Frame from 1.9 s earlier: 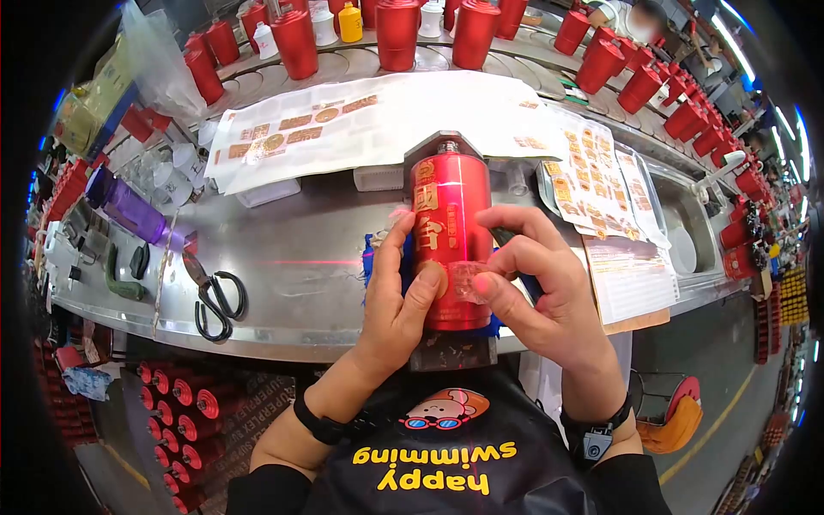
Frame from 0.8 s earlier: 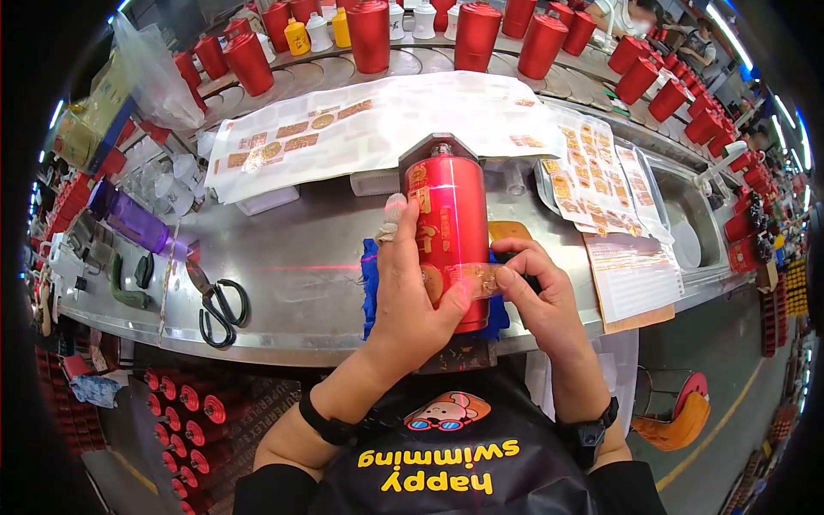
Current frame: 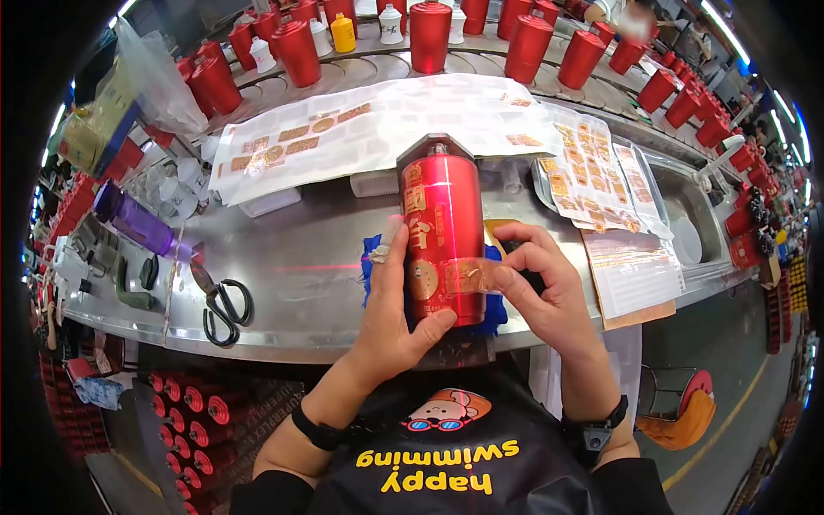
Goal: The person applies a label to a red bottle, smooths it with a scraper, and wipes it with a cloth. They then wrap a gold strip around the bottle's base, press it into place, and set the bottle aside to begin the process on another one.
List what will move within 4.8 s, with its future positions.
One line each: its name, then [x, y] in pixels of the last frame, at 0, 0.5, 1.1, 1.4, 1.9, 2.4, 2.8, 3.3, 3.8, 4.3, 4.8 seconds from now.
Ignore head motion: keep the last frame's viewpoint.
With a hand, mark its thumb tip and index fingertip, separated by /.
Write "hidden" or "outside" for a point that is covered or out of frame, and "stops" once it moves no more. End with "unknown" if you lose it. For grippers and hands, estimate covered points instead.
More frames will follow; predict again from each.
red bottle with gold lettering: [443, 233] [439, 236] [444, 232] [445, 230] [448, 236] [446, 239] [550, 322] [718, 207] [697, 185] [664, 199] [719, 169]
gold patterned label: [463, 276] [455, 277] [470, 276] [469, 281] [479, 299] [474, 304] [521, 422] [670, 239] [679, 218] [684, 202] [688, 190]
left hand: [449, 308]/[401, 227] [428, 292]/[396, 228] [450, 325]/[401, 228] [452, 320]/[420, 221] [456, 339]/[411, 228] [428, 172]/[454, 176] [579, 276]/[565, 217] [659, 132]/[609, 78] [225, 227]/[228, 199] [225, 267]/[233, 239] [340, 224]/[340, 187]
right hand: [495, 276]/[500, 275] [474, 281]/[484, 278] [499, 273]/[503, 273] [458, 316]/[469, 297] [488, 340]/[498, 306] [517, 263]/[527, 233] [595, 234]/[589, 225] [768, 186]/[758, 185] [714, 162]/[718, 167] [673, 177]/[679, 180] [746, 143]/[746, 146]

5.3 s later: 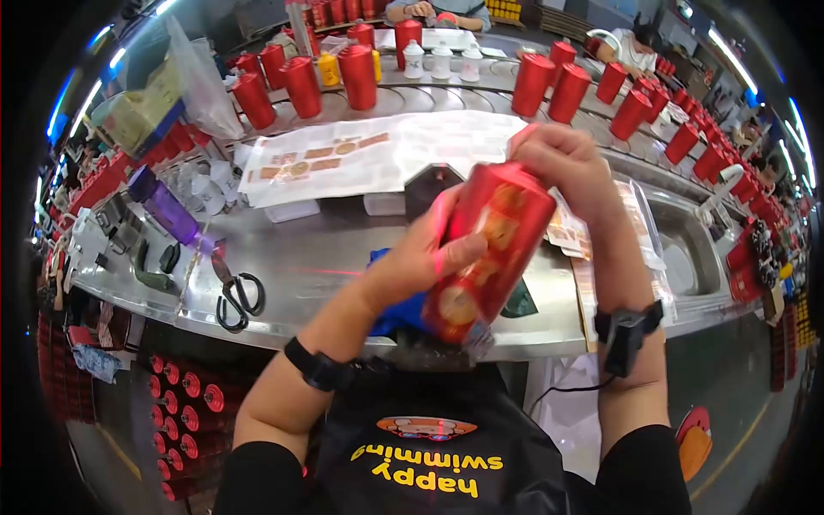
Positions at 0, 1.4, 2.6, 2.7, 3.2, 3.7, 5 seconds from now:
red bottle with gold lettering: [489, 251] [435, 245] stops
gold patterned label: [475, 332] [456, 298] [467, 280] [467, 281] [455, 281] stops
dark green scraper: [519, 300] hidden [516, 277] [515, 279] [504, 279] [501, 280] [493, 282]
left hand: [487, 242]/[477, 190] [438, 326]/[402, 229] [432, 335]/[413, 279] [439, 336]/[436, 290] [437, 321]/[407, 246] [432, 268]/[406, 216] [427, 264]/[406, 218]
right hand: [522, 152]/[518, 163] [521, 275]/[511, 252] [494, 275]/[499, 278] [496, 274]/[499, 281] [486, 271]/[486, 282] [483, 272]/[483, 285] [472, 274]/[476, 278]

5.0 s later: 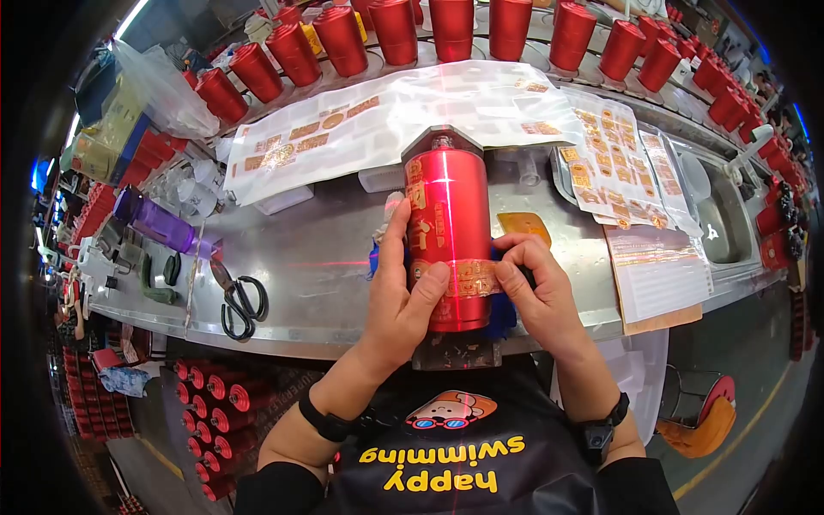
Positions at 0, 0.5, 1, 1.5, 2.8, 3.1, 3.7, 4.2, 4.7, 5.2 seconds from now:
gold patterned label: [471, 278] [467, 279] [468, 280] [457, 283] [458, 277] [459, 278] [459, 282] [455, 280] stops
dark green scraper: [524, 273] [521, 273] [525, 278] [515, 283] [538, 294] [492, 280] [520, 308] [525, 303] [494, 342] [477, 362]
left hand: [439, 265]/[408, 203] [475, 308]/[411, 218] [484, 324]/[420, 224] [475, 338]/[450, 254] [480, 335]/[515, 309] [470, 332]/[446, 253] [469, 338]/[443, 258] [451, 333]/[484, 294] [445, 328]/[415, 270] [440, 325]/[394, 259]
right hand: [498, 268]/[503, 270] [496, 270]/[503, 269] [501, 274]/[506, 265] [481, 322]/[480, 268] [535, 273]/[537, 265] [490, 265]/[497, 247] [512, 295]/[515, 281] [518, 288]/[518, 275] [482, 344]/[480, 321] [473, 375]/[455, 359]

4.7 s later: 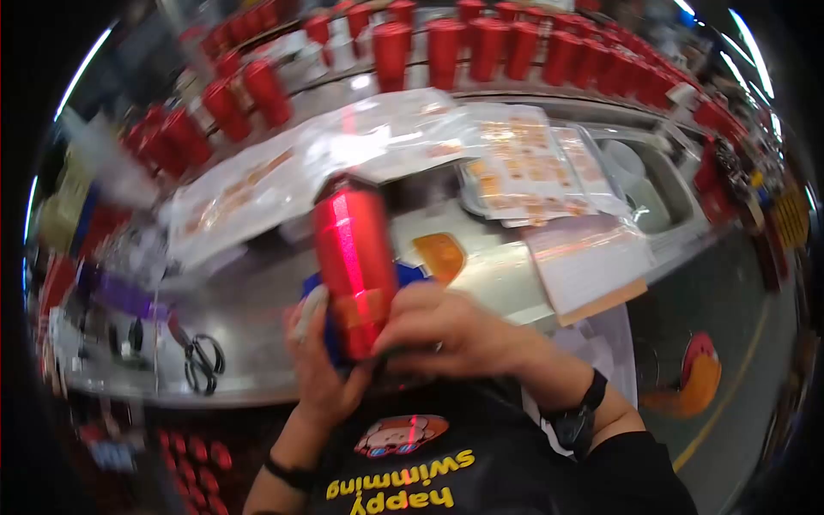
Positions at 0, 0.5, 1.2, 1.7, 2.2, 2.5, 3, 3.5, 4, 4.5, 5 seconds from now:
red bottle with gold lettering: [357, 268] [351, 270] [347, 271] [345, 269] [341, 268] [345, 267] [344, 263] [337, 264] [338, 262] [334, 261] [348, 265]
dark green scraper: [402, 354] [393, 375] [400, 277] [388, 343] [369, 281] [375, 266] [366, 284] [350, 303] [340, 322] [330, 342] hidden
left hand: [370, 351]/[329, 303] [364, 350]/[307, 297] [367, 353]/[326, 305] [362, 372]/[371, 359] [354, 355]/[306, 297] [362, 345]/[302, 284] [360, 346]/[301, 284] [358, 342]/[294, 280] [356, 339]/[297, 278] [356, 338]/[297, 275] [361, 342]/[308, 286]
right hand: [394, 358]/[383, 338] [395, 388]/[369, 375] [388, 285]/[392, 269] [388, 349]/[368, 329] [376, 291]/[356, 271] [363, 281]/[358, 260] [371, 293]/[358, 273] [364, 326]/[339, 306] [364, 343]/[329, 329] [338, 348]/[327, 326] [589, 293]/[577, 281]

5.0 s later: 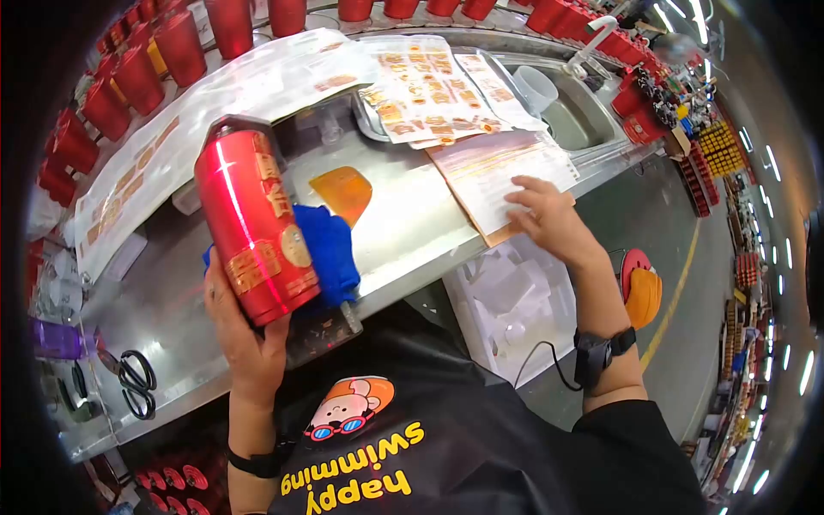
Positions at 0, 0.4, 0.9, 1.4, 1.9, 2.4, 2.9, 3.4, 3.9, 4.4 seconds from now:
dark green scraper: hidden hidden hidden [377, 237] [317, 268] [332, 273] [340, 275] [337, 273] [339, 266] [315, 257]
thin gold strip: hidden hidden hidden [337, 281] [279, 311] [285, 306] [286, 318] [285, 308] [289, 303] [267, 295]
left hand: [288, 307]/[215, 257] [280, 304]/[214, 259] [285, 304]/[216, 260] [283, 310]/[206, 252] [271, 327]/[246, 305] [265, 328]/[248, 317] [266, 332]/[250, 327] [260, 316]/[228, 302] [265, 308]/[223, 290] [242, 299]/[208, 280]
right hand: [526, 209]/[510, 198] [495, 191]/[483, 175] [484, 178]/[482, 169] [359, 272]/[355, 263] [298, 321]/[295, 308] [312, 331]/[294, 300] [307, 317]/[314, 303] [308, 302]/[314, 293] [310, 295]/[316, 286] [288, 286]/[294, 277]

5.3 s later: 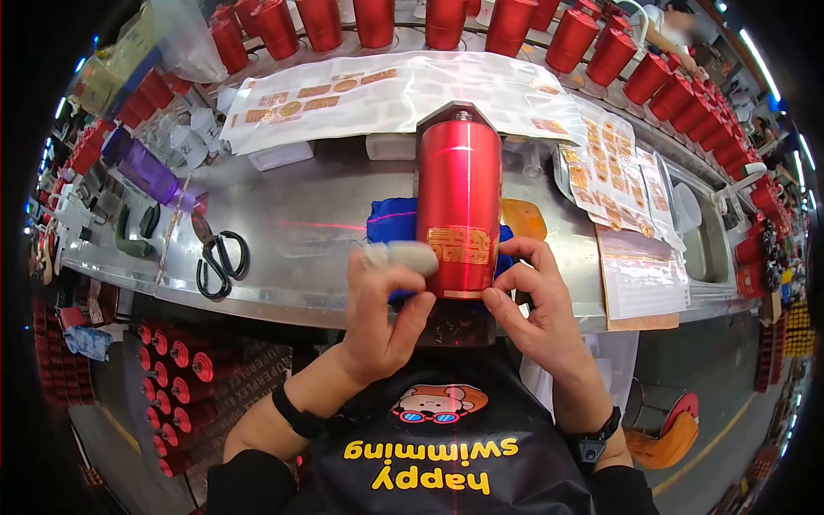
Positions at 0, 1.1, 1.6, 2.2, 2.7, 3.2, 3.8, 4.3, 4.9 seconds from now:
gold patterned label: hidden hidden hidden hidden [492, 261] [493, 263] [487, 262] [475, 263] [457, 262]
dark green scraper: [524, 290] [538, 289] [552, 304] [554, 308] [554, 309] [564, 312] [552, 312] [550, 309] [544, 309]
thin gold strip: [463, 295] [486, 290] [498, 302] [501, 308] [497, 309] [505, 313] [504, 311] [505, 311] [497, 311]
left hand: [435, 303]/[422, 278] [449, 318]/[465, 315] [456, 331]/[475, 333] [457, 334]/[475, 336] [454, 336]/[468, 337] [457, 334]/[473, 342] [462, 339]/[480, 340] stops
right hand: [486, 298]/[497, 294] [501, 301]/[511, 297] [517, 313]/[527, 312] [520, 315]/[530, 316] [520, 316]/[528, 317] [529, 318]/[539, 316] [519, 315]/[526, 314] [516, 312]/[525, 311] [511, 312]/[520, 313]

